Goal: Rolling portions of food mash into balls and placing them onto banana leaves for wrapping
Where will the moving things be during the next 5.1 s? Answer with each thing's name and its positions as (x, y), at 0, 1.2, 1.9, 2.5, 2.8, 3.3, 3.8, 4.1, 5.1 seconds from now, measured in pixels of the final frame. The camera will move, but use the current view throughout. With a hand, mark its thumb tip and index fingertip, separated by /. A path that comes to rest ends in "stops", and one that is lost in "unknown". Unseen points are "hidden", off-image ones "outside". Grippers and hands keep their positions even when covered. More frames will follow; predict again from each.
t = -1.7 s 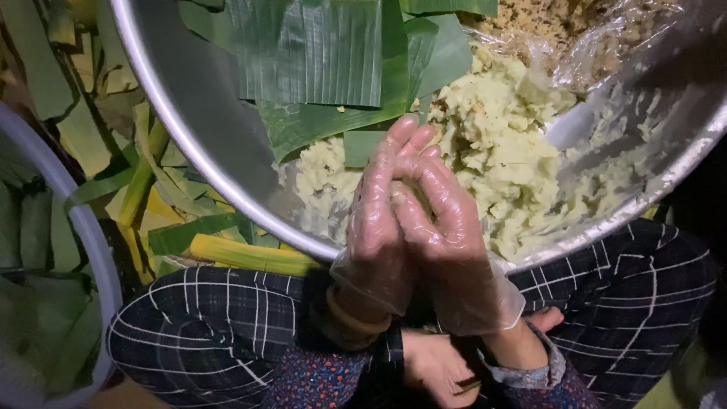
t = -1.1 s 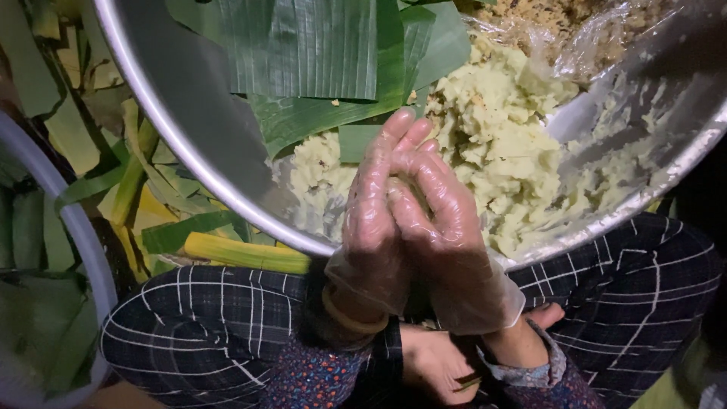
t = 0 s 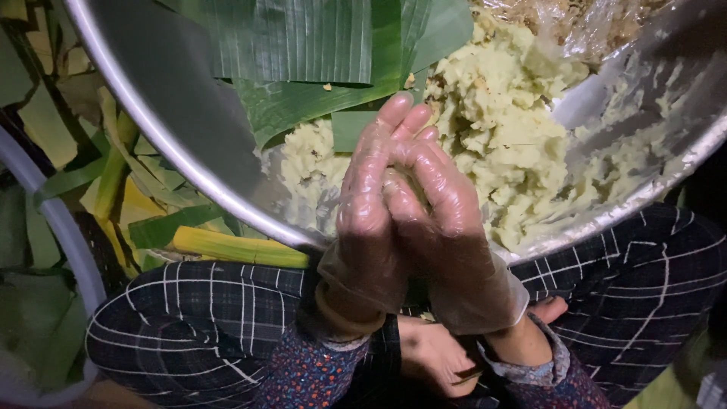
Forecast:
ball of pale mash: (404, 184) (402, 186) (406, 184) (413, 182) (393, 182) (375, 169) (421, 183) (397, 162) (411, 171)
left hand: (430, 157)/(394, 131) (424, 154)/(383, 140) (404, 166)/(384, 112) (386, 156)/(367, 94) (371, 159)/(359, 97) (367, 170)/(354, 101) (394, 147)/(403, 96) (396, 143)/(387, 99) (412, 155)/(405, 114)
right hand: (425, 175)/(402, 134) (426, 152)/(402, 116) (429, 158)/(399, 114) (396, 181)/(379, 155) (396, 179)/(368, 162) (389, 201)/(385, 114) (435, 196)/(428, 148) (438, 186)/(441, 124) outside

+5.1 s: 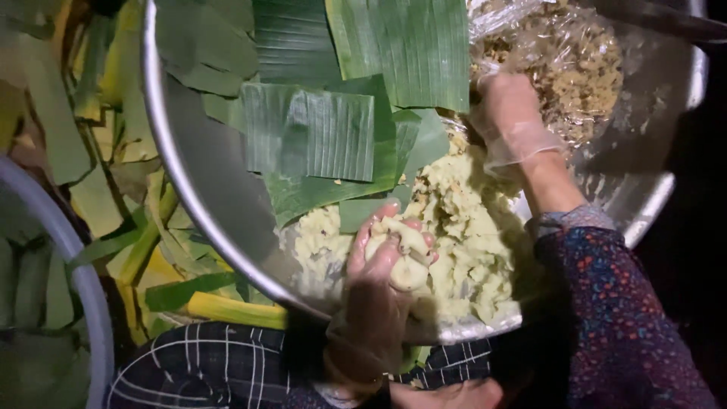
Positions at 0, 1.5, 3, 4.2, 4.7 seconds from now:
ball of pale mash: (399, 253) (376, 261) (400, 278) stops
left hand: (400, 243)/(394, 207) (335, 236)/(372, 190) (350, 227)/(391, 190) (395, 249)/(387, 219) (416, 262)/(404, 247)
right hand: (491, 110)/(499, 77) (372, 275)/(379, 203) (404, 266)/(397, 225) (394, 269)/(373, 253) (390, 265)/(371, 256)

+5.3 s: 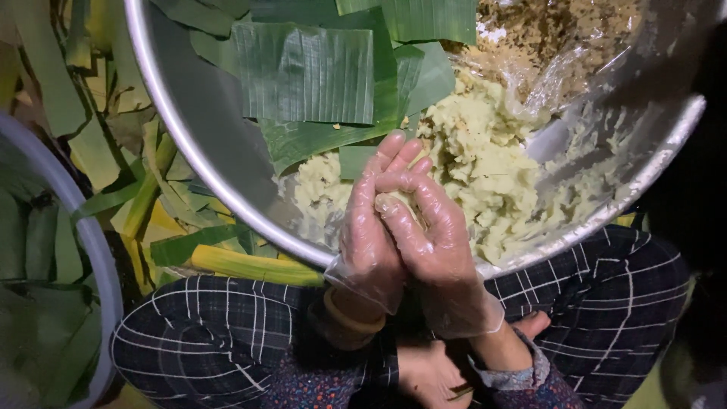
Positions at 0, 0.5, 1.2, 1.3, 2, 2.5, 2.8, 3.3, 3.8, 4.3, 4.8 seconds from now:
ball of pale mash: (399, 208) (398, 207) (398, 206) (398, 207) (399, 206) (399, 207) (400, 208) (416, 194) (406, 206) (403, 205) (391, 195)
left hand: (409, 187)/(396, 173) (398, 191)/(392, 172) (390, 195)/(388, 171) (388, 195)/(386, 171) (386, 203)/(381, 175) (386, 203)/(377, 171) (387, 207)/(376, 173) (389, 215)/(371, 177) (392, 207)/(369, 164) (377, 189)/(384, 142) (393, 182)/(375, 144)
right hand: (390, 202)/(372, 194) (388, 200)/(372, 199) (394, 204)/(371, 197) (393, 202)/(371, 195) (400, 208)/(380, 191) (397, 205)/(378, 191) (399, 206)/(380, 190) (417, 202)/(438, 129) (402, 211)/(381, 166) (412, 219)/(389, 170) (412, 214)/(406, 175)

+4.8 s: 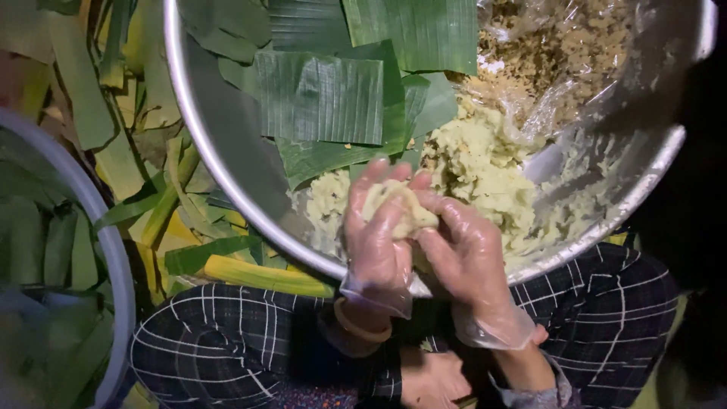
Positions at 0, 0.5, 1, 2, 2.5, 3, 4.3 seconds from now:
ball of pale mash: (399, 209) (396, 200) (450, 205) (438, 216) (432, 216) (453, 207) (440, 210)
ribbed rectangular banana leaf piece: (321, 98) (321, 98) (321, 98) (374, 94) (380, 108) (430, 42) (430, 42)
large green banana leaf piece: (342, 150) (342, 150) (342, 150) (372, 149) (384, 177) (323, 146) (381, 139)
left hand: (401, 198)/(384, 163) (410, 199)/(380, 165) (328, 113)/(326, 97) (320, 108)/(310, 107) (321, 131)/(316, 141) (324, 231)/(317, 221) (361, 157)/(376, 103)
right hand: (419, 227)/(413, 191) (443, 218)/(445, 193) (460, 203)/(454, 177) (442, 238)/(434, 174) (444, 235)/(432, 177) (449, 217)/(452, 171) (439, 234)/(430, 179)

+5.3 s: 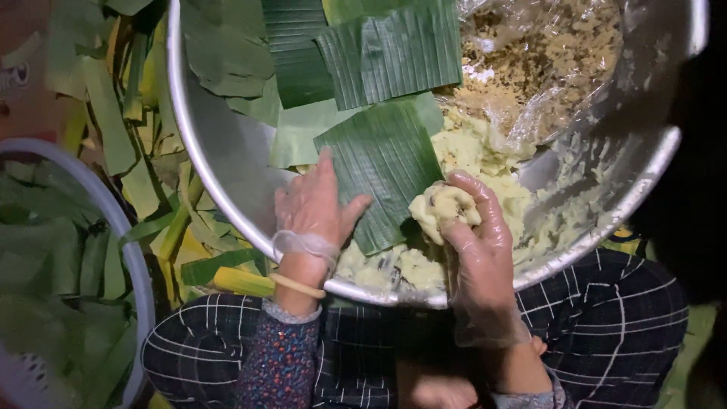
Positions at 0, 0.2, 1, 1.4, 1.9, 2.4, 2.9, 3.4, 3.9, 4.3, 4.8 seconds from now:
ball of pale mash: (444, 210) (443, 211) (430, 219) (427, 222) (423, 222) stops
large green banana leaf piece: (381, 173) (382, 174) (390, 174) (405, 184) (407, 181) (404, 171) (398, 169) (404, 170) (407, 169) stops
left hand: (372, 197)/(330, 155) (361, 195)/(359, 193) (379, 216)/(320, 162) (379, 216)/(373, 164) (380, 213)/(382, 167) (380, 202)/(393, 171) (387, 223)/(386, 201) (403, 212)/(397, 179) (406, 214)/(400, 177) stops
right hand: (437, 223)/(452, 178) (438, 227)/(451, 183) (434, 230)/(436, 179) (426, 237)/(423, 187) (428, 235)/(416, 190) (424, 235)/(408, 195) (425, 234)/(408, 193) (420, 234)/(407, 194) (416, 233)/(406, 193) (421, 239)/(406, 196) (420, 238)/(408, 194)

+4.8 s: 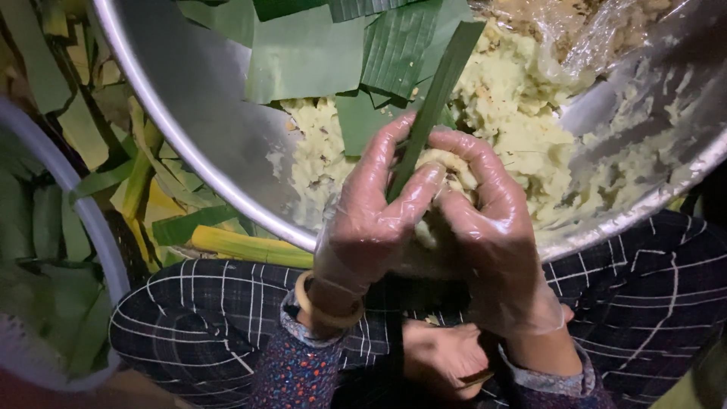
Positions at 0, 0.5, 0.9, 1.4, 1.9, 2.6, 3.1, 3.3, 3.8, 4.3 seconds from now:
ball of pale mash: (446, 176) (446, 174) (446, 174) (445, 174) (447, 172) (464, 180) (462, 191) (432, 201) (377, 187) (410, 189)
large green banana leaf piece: (432, 107) (433, 105) (435, 107) (435, 102) (441, 98) (418, 69) (384, 94) stops
left hand: (431, 169)/(426, 116) (429, 170)/(426, 114) (430, 171)/(427, 113) (429, 170)/(418, 122) (443, 183)/(434, 114) (418, 153)/(383, 105) (347, 141)/(303, 93) (356, 163)/(340, 103) (370, 178)/(359, 113) (406, 182)/(424, 138)
right hand: (443, 201)/(428, 143) (447, 202)/(430, 142) (446, 201)/(429, 143) (449, 203)/(430, 145) (447, 191)/(434, 142) (469, 195)/(471, 133) (462, 174)/(461, 139) (436, 195)/(431, 151) (403, 196)/(398, 163) (406, 197)/(402, 174)

